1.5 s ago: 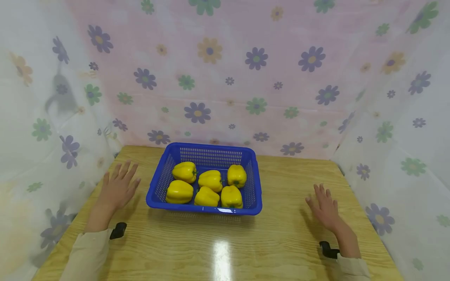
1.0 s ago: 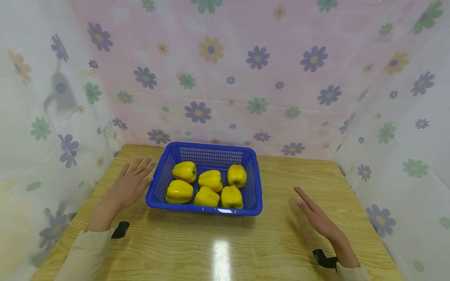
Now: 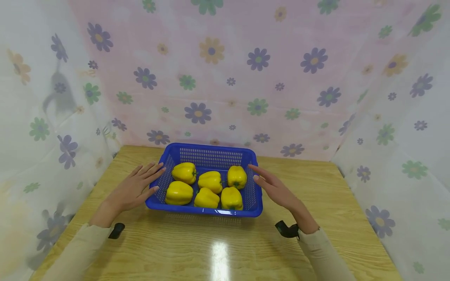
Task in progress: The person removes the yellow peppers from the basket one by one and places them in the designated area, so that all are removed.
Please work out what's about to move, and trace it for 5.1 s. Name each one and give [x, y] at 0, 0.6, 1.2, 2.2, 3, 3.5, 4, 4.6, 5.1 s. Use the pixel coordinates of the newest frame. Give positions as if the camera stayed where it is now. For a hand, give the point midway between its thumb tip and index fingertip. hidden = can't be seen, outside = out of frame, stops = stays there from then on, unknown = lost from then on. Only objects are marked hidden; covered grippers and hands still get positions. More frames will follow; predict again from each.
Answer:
yellow bell pepper: [237, 177] [237, 177] [237, 177] [234, 177] [232, 177] [231, 176] [229, 176] stops
right hand: [256, 172] [244, 159] [240, 167] [239, 169] [239, 175] [238, 176] [236, 177] stops

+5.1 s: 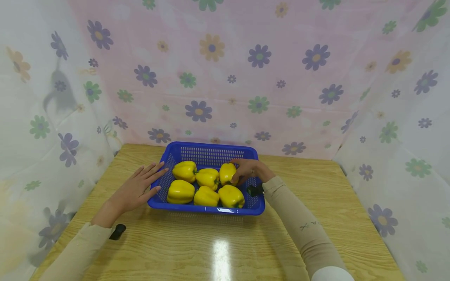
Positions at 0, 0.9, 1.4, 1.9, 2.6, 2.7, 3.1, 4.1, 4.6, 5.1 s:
yellow bell pepper: [228, 173] [229, 170] [229, 170] [228, 168] [229, 165] [229, 164] [233, 162] [241, 167] [249, 170] [262, 171]
right hand: [234, 173] [236, 170] [234, 168] [234, 166] [235, 162] [236, 162] [240, 160] [248, 166] [257, 169] [270, 170]

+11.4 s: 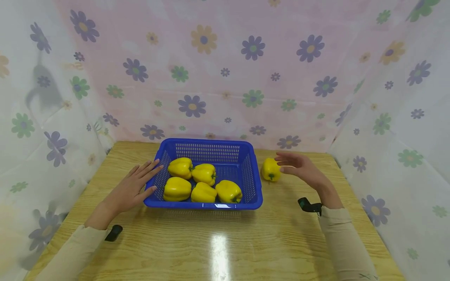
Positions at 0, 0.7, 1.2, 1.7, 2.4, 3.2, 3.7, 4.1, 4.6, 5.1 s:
right hand: [283, 161] [253, 159] [228, 150] [213, 158] [210, 167] [213, 170] [213, 171] [214, 172] [215, 172] [214, 167]

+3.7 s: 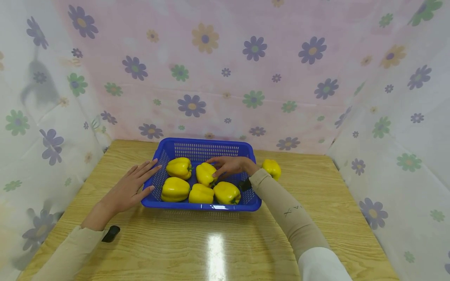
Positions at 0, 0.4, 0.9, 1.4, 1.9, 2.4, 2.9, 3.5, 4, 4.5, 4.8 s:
yellow bell pepper: [206, 174] [208, 174] [208, 173] [207, 170] [207, 162] [211, 156] [216, 154] [225, 155] [232, 158] [242, 164] [244, 166]
right hand: [212, 171] [213, 172] [214, 172] [213, 168] [214, 161] [219, 154] [224, 152] [231, 153] [240, 156] [250, 162] [253, 164]

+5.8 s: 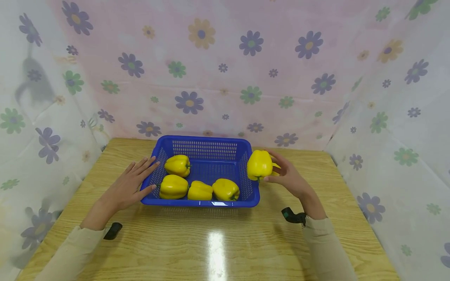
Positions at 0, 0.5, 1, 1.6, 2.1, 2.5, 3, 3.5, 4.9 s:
yellow bell pepper: [259, 165] [270, 168] [279, 172] [290, 167] [294, 163] [290, 165] stops
right hand: [269, 164] [281, 167] [290, 171] [301, 166] [304, 162] [300, 163] [297, 165] [297, 164] [303, 166]

